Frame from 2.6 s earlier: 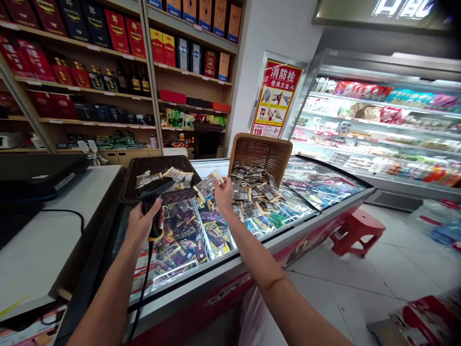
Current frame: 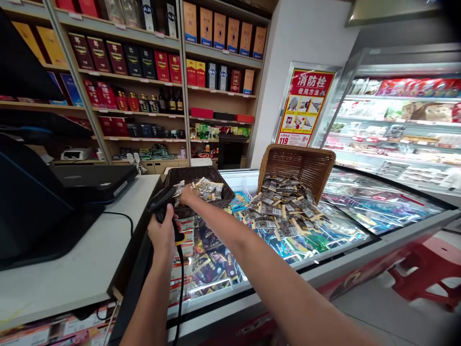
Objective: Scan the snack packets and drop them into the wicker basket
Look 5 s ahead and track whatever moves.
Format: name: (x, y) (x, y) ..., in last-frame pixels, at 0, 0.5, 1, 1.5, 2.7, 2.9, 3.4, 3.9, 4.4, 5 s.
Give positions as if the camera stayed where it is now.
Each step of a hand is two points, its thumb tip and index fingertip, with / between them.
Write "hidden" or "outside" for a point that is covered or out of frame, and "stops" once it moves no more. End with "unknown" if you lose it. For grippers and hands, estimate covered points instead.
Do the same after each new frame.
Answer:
black handheld barcode scanner: (162, 205) (181, 205) (215, 214) (226, 220) (208, 215) (166, 204) (157, 206) (182, 205) (209, 211) (209, 212)
small brown and tan snack packet: hidden (228, 177) (260, 203) (261, 203) (288, 192) hidden hidden hidden hidden hidden
small brown and tan snack packet: hidden hidden hidden hidden hidden hidden (177, 188) (224, 186) (241, 194) (244, 188)
left hand: (174, 203)/(170, 214) (193, 204)/(187, 212) (225, 225)/(214, 229) (236, 236)/(223, 239) (222, 218)/(211, 221) (181, 201)/(175, 209) (168, 204)/(166, 214) (194, 204)/(189, 211) (221, 219)/(211, 225) (219, 217)/(211, 223)

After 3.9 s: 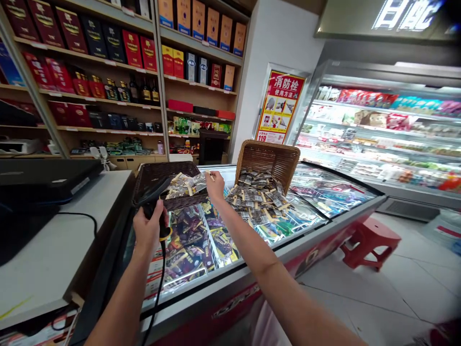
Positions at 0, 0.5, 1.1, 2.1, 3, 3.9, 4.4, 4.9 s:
black handheld barcode scanner: (153, 200) (182, 205) (182, 207) (188, 205) (186, 206) (167, 202) (155, 200) (175, 199)
small brown and tan snack packet: (200, 181) (217, 189) (220, 183) (218, 191) (292, 214) hidden hidden hidden
small brown and tan snack packet: hidden hidden hidden hidden hidden (181, 180) (185, 177) (223, 192)
left hand: (166, 199)/(161, 206) (194, 212)/(185, 219) (192, 210)/(185, 217) (195, 215)/(187, 224) (197, 208)/(187, 216) unknown
right hand: (207, 172)/(207, 174) (224, 178)/(222, 181) (221, 187)/(224, 187) (224, 184)/(229, 184) (285, 214)/(293, 212) (179, 186)/(185, 176) (189, 177)/(188, 167) (229, 187)/(232, 189)

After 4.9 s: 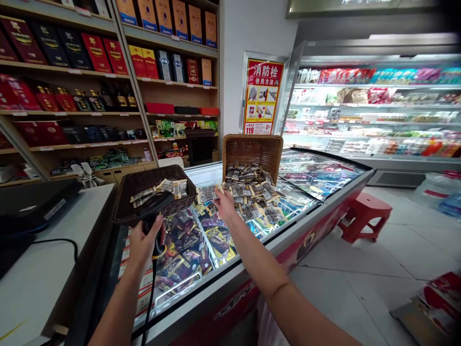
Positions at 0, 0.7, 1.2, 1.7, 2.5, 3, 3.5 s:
black handheld barcode scanner: (153, 211) (175, 219) (165, 219) (159, 220) (111, 220) (122, 218) (159, 216)
small brown and tan snack packet: (208, 194) (216, 195) (237, 196) hidden hidden hidden hidden
small brown and tan snack packet: hidden hidden hidden hidden (173, 187) (191, 186) (208, 199)
left hand: (165, 215)/(160, 222) (185, 227)/(176, 237) (178, 224)/(171, 225) (174, 221)/(165, 223) (126, 215)/(125, 226) (137, 212)/(135, 222) (171, 220)/(166, 224)
right hand: (214, 187)/(217, 189) (218, 186)/(219, 188) (236, 197)/(241, 194) (260, 204)/(266, 199) (162, 204)/(165, 192) (190, 187)/(195, 185) (208, 198)/(214, 194)

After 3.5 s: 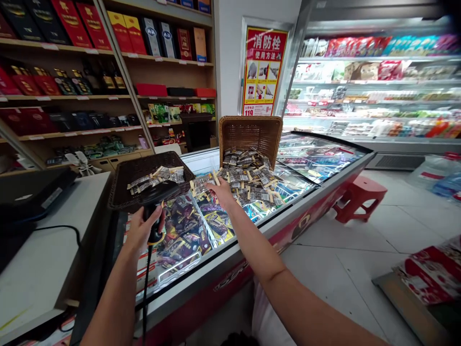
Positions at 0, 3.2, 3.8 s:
black handheld barcode scanner: (153, 204) (112, 205) (130, 202)
small brown and tan snack packet: hidden (170, 173) (191, 171)
left hand: (165, 207)/(161, 211) (125, 203)/(127, 212) (145, 201)/(141, 209)
right hand: (203, 185)/(210, 180) (167, 181)/(170, 168) (194, 167)/(199, 168)

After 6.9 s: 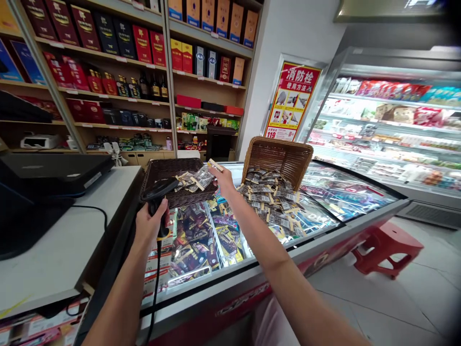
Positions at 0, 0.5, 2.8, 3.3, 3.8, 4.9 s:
black handheld barcode scanner: (158, 197) (185, 206) (179, 203) (167, 203) (172, 201) (193, 210)
small brown and tan snack packet: (205, 175) (228, 188) hidden hidden hidden hidden
small brown and tan snack packet: hidden hidden hidden hidden (186, 178) (223, 194)
left hand: (170, 200)/(165, 206) (194, 216)/(184, 223) (192, 207)/(184, 213) (178, 200)/(172, 209) (179, 203)/(175, 213) (203, 219)/(190, 230)
right hand: (208, 169)/(210, 170) (234, 179)/(234, 181) unknown

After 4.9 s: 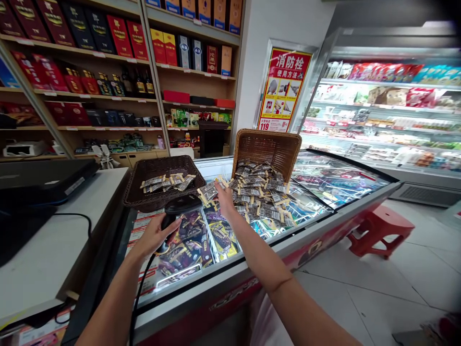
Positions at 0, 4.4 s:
black handheld barcode scanner: (175, 211) (147, 206)
left hand: (185, 220)/(173, 232) (157, 204)/(155, 213)
right hand: (214, 181)/(215, 187) (188, 166)/(187, 168)

